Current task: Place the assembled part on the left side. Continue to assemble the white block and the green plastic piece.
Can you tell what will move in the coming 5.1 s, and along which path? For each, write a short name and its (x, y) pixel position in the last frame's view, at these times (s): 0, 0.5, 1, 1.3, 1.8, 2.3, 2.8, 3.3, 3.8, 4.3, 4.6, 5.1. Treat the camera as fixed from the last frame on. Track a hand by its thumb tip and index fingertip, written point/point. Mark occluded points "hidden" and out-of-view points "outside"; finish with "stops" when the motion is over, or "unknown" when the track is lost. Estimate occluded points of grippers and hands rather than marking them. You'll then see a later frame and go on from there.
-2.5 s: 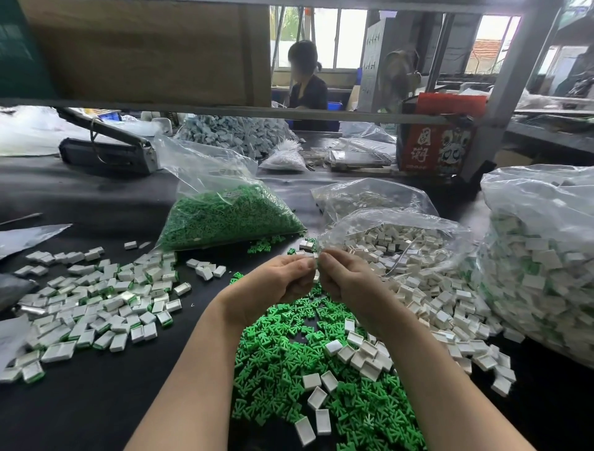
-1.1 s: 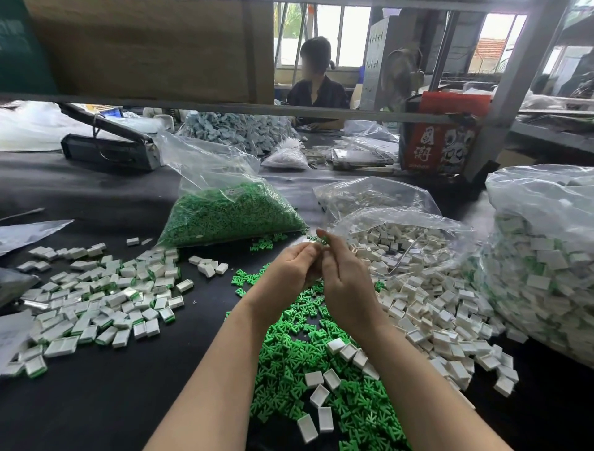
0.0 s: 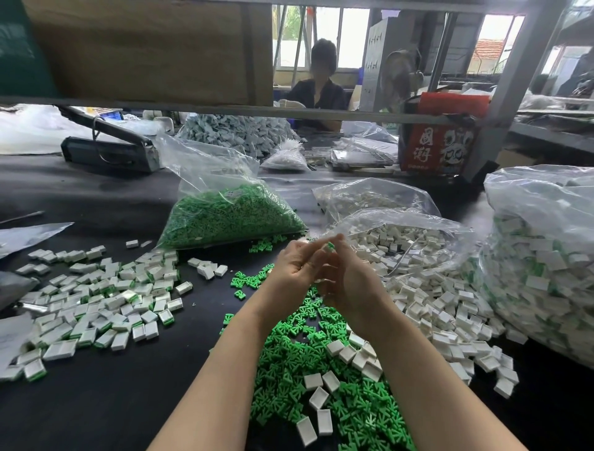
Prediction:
white block with green insert: (329, 246) (329, 251) (329, 247) (329, 251) hidden hidden hidden hidden hidden (331, 251) (328, 251) (253, 270)
left hand: (331, 248)/(346, 235) (328, 249)/(334, 248) (326, 254)/(333, 257) (324, 253)/(337, 250) (330, 248)/(334, 259) (331, 253)/(331, 260) (330, 254)/(332, 262) (328, 255)/(325, 262) (328, 255)/(329, 262) (326, 248)/(334, 246) (326, 248)/(332, 248) (193, 275)/(194, 273)
right hand: (337, 235)/(303, 261) (332, 239)/(302, 259) (325, 244)/(301, 254) (328, 242)/(306, 258) (318, 247)/(301, 254) (316, 254)/(303, 266) (315, 254)/(296, 265) (313, 255)/(300, 270) (315, 256)/(299, 273) (331, 246)/(327, 262) (331, 245)/(321, 265) (355, 245)/(342, 267)

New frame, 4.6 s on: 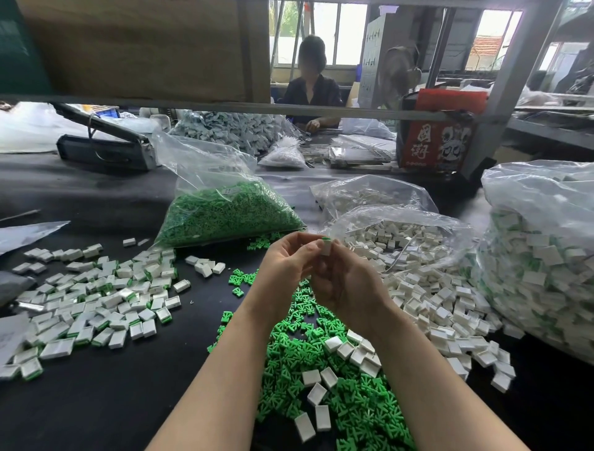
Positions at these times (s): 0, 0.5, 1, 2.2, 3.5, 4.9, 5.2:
white block with green insert: (326, 247) (251, 267) (191, 283) stops
small white block: hidden hidden hidden (308, 260) (309, 251) (316, 249) (316, 248)
left hand: (324, 245)/(330, 244) (191, 273)/(192, 271) (238, 275)/(240, 257) (314, 262)/(316, 259) (314, 257)/(310, 250) (324, 255)/(325, 247) (320, 256)/(321, 250)
right hand: (329, 242)/(319, 261) (353, 242)/(340, 263) (333, 258)/(330, 274) (315, 264)/(318, 254) (328, 255)/(329, 250) (326, 249)/(327, 241) (323, 252)/(324, 243)

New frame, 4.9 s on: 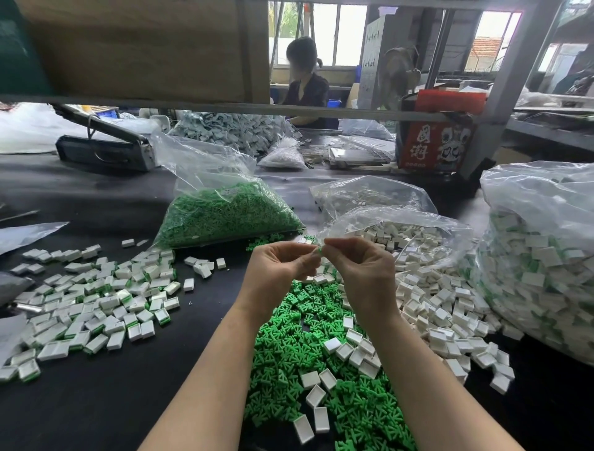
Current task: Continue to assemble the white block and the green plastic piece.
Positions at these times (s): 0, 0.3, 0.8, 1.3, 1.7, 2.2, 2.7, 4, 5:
small white block: (315, 250) (314, 249) (312, 260) (315, 266) (316, 269) (315, 270) (315, 265) (317, 257) (315, 264)
left hand: (323, 256)/(323, 248) (318, 257)/(319, 251) (311, 258)/(313, 268) (315, 264)/(304, 283) (317, 269)/(309, 284) (316, 271)/(318, 283) (314, 266)/(315, 282) (316, 258)/(315, 278) (318, 269)/(319, 281)
right hand: (324, 251)/(326, 242) (321, 253)/(322, 244) (320, 257)/(322, 279) (318, 268)/(325, 284) (313, 272)/(318, 286) (312, 275)/(311, 289) (313, 270)/(308, 283) (326, 243)/(327, 269) (315, 258)/(305, 279)

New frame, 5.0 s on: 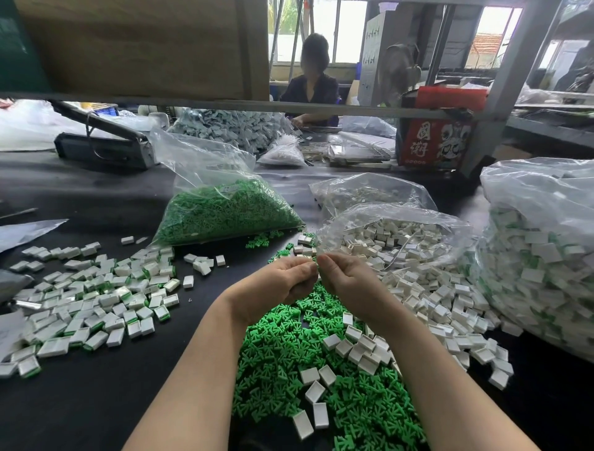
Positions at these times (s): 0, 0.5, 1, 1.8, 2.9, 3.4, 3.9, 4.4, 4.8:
left hand: (318, 265)/(319, 277) (320, 264)/(328, 273) (317, 265)/(324, 273) (312, 262)/(317, 276) (308, 255)/(303, 273) (312, 258)/(310, 274) (316, 261)/(313, 275) (314, 256)/(314, 269) (319, 254)/(324, 265)
right hand: (314, 255)/(305, 276) (316, 256)/(308, 278) (316, 257)/(310, 281) (312, 248)/(318, 277) (316, 248)/(315, 273) (319, 247)/(319, 269) (322, 251)/(328, 270) (322, 244)/(319, 266) (318, 249)/(312, 271)

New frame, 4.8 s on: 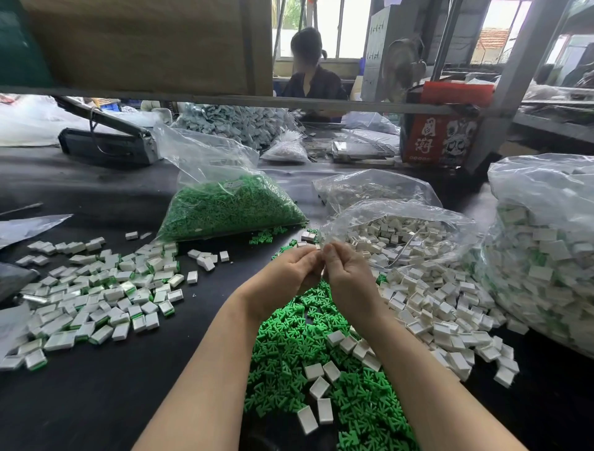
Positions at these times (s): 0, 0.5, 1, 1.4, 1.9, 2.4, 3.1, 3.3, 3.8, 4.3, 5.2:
small white block: (319, 248) (322, 248) (326, 247) (326, 246) (325, 239) hidden hidden hidden hidden hidden (263, 242)
green plastic piece: hidden hidden (328, 244) (328, 244) hidden hidden hidden hidden hidden hidden (267, 240)
left hand: (324, 251)/(329, 262) (320, 259)/(333, 268) (329, 250)/(342, 245) (325, 244)/(333, 243) (323, 246)/(325, 254) (329, 248)/(328, 250) (326, 248)/(324, 252) (327, 248)/(324, 251) (327, 248)/(324, 252) (327, 245)/(326, 251) (273, 246)/(266, 242)
right hand: (323, 246)/(317, 267) (317, 267)/(318, 264) (335, 230)/(301, 258) (333, 232)/(299, 256) (323, 235)/(296, 257) (318, 245)/(298, 258) (317, 246)/(299, 260) (317, 246)/(300, 263) (316, 248)/(299, 262) (319, 244)/(304, 259) (351, 236)/(338, 263)

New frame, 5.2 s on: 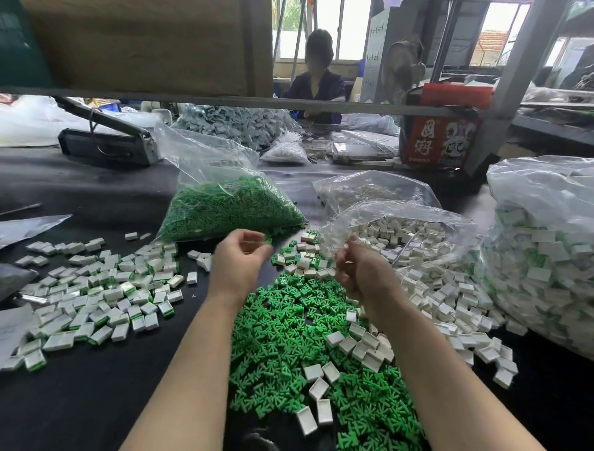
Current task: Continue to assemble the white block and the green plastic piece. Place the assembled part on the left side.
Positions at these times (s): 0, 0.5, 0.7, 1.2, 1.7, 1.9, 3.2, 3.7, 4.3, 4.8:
small white block: (264, 243) (229, 257) (216, 262) (183, 275) stops
small white block: hidden hidden hidden hidden hidden hidden (318, 225) (321, 230) (327, 234) (327, 236)
left hand: (273, 247)/(266, 243) (180, 278)/(183, 272) (201, 266)/(201, 255) (310, 275)/(316, 262) (307, 277)/(308, 270) (317, 280)/(307, 272) (322, 232)/(323, 221) (321, 235)/(320, 227) (333, 238)/(333, 233) (331, 240)/(330, 237)
right hand: (350, 237)/(338, 264) (341, 271)/(342, 274) (318, 285)/(319, 277) (330, 283)/(327, 276) (335, 275)/(330, 270) (331, 264)/(332, 262) (343, 233)/(338, 225) (338, 233)/(338, 225) (335, 235)/(339, 227) (332, 239)/(333, 233)

